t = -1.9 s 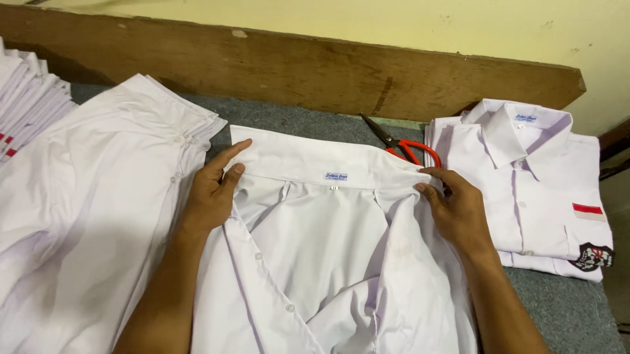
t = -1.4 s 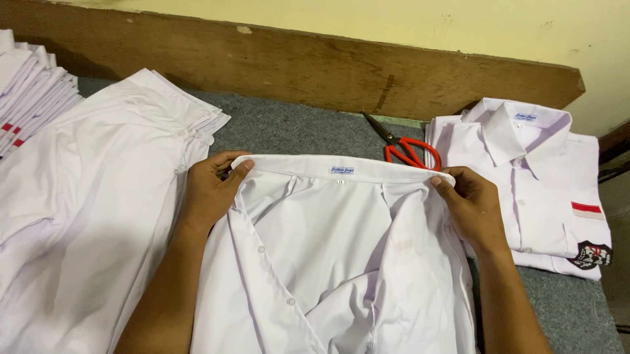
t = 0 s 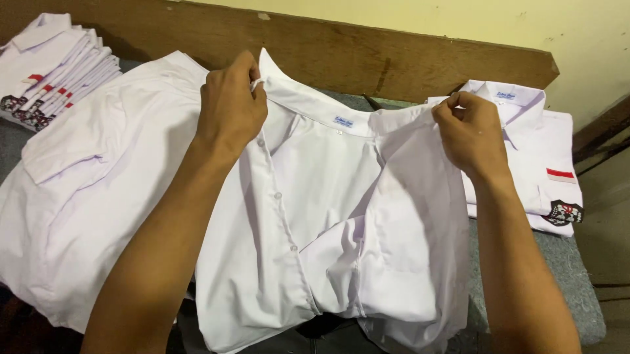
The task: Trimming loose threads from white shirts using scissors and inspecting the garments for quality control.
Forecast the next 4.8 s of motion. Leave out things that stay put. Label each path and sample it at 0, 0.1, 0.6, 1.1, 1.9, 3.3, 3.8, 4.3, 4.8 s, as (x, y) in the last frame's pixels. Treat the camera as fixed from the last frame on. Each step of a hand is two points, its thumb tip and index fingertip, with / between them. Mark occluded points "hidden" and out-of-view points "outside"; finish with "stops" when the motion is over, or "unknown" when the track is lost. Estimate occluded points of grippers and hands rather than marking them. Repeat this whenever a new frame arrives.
white button-up shirt: (335, 221) (331, 214) (329, 214) (330, 211) (328, 227) (322, 209) (321, 218) (321, 209) (320, 207)
left hand: (256, 87)/(255, 84) (242, 87)/(240, 82) (271, 114)/(270, 102) (264, 108)/(253, 102) (324, 140)/(323, 120) (285, 108)/(275, 103) (299, 152)/(305, 129) (290, 128)/(285, 108) (283, 117)/(281, 120)
right hand: (442, 109)/(443, 122) (444, 103)/(448, 113) (415, 111)/(416, 100) (416, 118)/(432, 136) (381, 141)/(381, 129) (378, 116)/(395, 108) (351, 166)/(348, 146) (360, 155)/(364, 140) (371, 140)/(380, 142)

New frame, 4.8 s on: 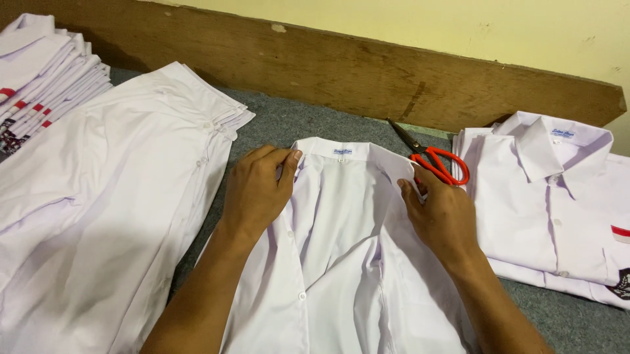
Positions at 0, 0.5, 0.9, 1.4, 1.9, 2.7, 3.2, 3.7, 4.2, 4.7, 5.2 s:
white button-up shirt: (340, 265) (336, 274) (343, 280) (341, 285) stops
left hand: (298, 155)/(295, 157) (342, 180)/(339, 169) (361, 191)/(361, 185) (362, 195)/(361, 192) (359, 195)/(360, 188) (359, 197)/(359, 193) (354, 196)/(356, 193) (356, 196)/(358, 195) (356, 204)/(361, 198) (354, 197)/(359, 200) (360, 198)/(360, 196)
right hand: (403, 182)/(412, 183) (386, 184)/(389, 178) (373, 193)/(373, 186) (368, 194)/(375, 189) (373, 199)/(374, 201) (367, 198)/(370, 198) (367, 197)/(371, 196) (363, 198)/(368, 195) (363, 203)/(367, 195) stops

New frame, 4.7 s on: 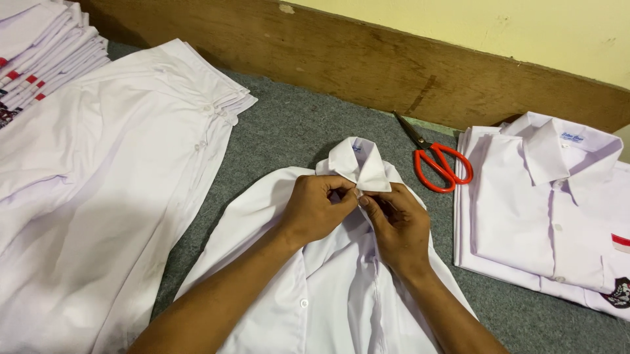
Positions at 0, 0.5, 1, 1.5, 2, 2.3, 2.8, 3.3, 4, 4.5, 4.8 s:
left hand: (355, 192)/(359, 195) (360, 192)/(360, 190) (358, 191)/(363, 190) (355, 198)/(363, 194) (359, 197)/(360, 196) (355, 194)/(364, 196) (357, 192)/(361, 198) (356, 187)/(358, 202) (362, 194)/(361, 208) stops

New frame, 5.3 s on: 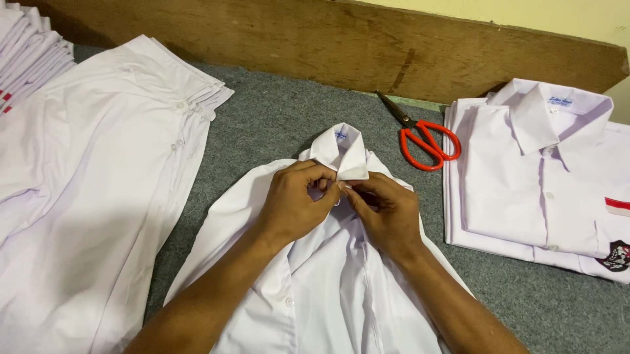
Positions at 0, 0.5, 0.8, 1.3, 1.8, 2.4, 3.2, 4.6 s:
white button-up shirt: (321, 270) (322, 267) (323, 266) (322, 268) (325, 270) (323, 269) (324, 268) (344, 272)
left hand: (338, 183)/(335, 189) (331, 186)/(332, 191) (335, 185)/(338, 193) (335, 183)/(340, 189) (341, 199)/(339, 186) (295, 173)/(314, 161) (313, 195)/(347, 158) (212, 220)/(245, 158)
right hand: (342, 193)/(346, 182) (341, 192)/(342, 184) (345, 191)/(346, 179) (345, 192)/(345, 177) (350, 192)/(357, 181) (386, 193)/(372, 176) (356, 201)/(339, 171) (465, 217)/(459, 203)

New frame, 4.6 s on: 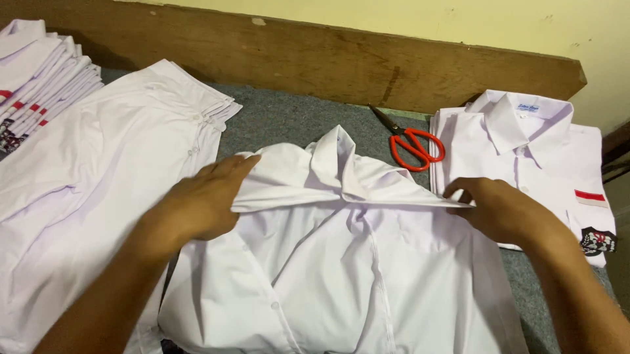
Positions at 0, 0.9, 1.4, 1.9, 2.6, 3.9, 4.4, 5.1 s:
white button-up shirt: (343, 256) (350, 239) (360, 217) (329, 213) (320, 230) stops
red-handled scissors: (406, 136) (406, 136) (406, 136) (406, 136) (406, 136) (496, 79) (496, 199) (509, 217)
left hand: (225, 208)/(254, 155) (169, 172)/(208, 157) (235, 175)/(228, 104) (102, 263)/(94, 265) (280, 290)/(296, 268) (377, 238)/(390, 207) (431, 261)/(429, 258) outside
right hand: (450, 206)/(445, 195) (492, 173)/(497, 163) (473, 161)/(502, 111) (417, 325)/(434, 262) (484, 153)/(480, 142) (517, 76)/(519, 84) (481, 190)/(481, 187) (496, 209)/(495, 194)

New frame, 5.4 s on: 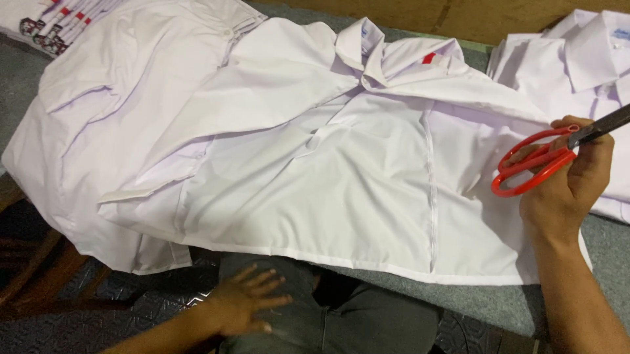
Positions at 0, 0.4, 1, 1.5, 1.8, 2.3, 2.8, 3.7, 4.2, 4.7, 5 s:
red-handled scissors: (566, 145) (555, 149) (509, 160) (463, 157) (533, 144) outside (544, 150) (532, 159) outside outside (592, 153)
left hand: (275, 320)/(288, 289) (292, 277)/(277, 281) (382, 299)/(391, 239) (373, 277)/(387, 221) (354, 268)/(371, 263) (456, 123)/(478, 93) (453, 84)/(447, 95) (461, 89)/(468, 90) (446, 63)/(458, 62) (487, 106)/(528, 82) (483, 120)/(500, 112)
right hand: (562, 134)/(564, 129) (553, 147)/(563, 130) (521, 156)/(533, 138) (473, 162)/(471, 148) (542, 148)/(538, 132) outside/(611, 110) (568, 159)/(496, 156) (550, 165)/(492, 160) outside outside/(612, 147) (597, 165)/(537, 154)

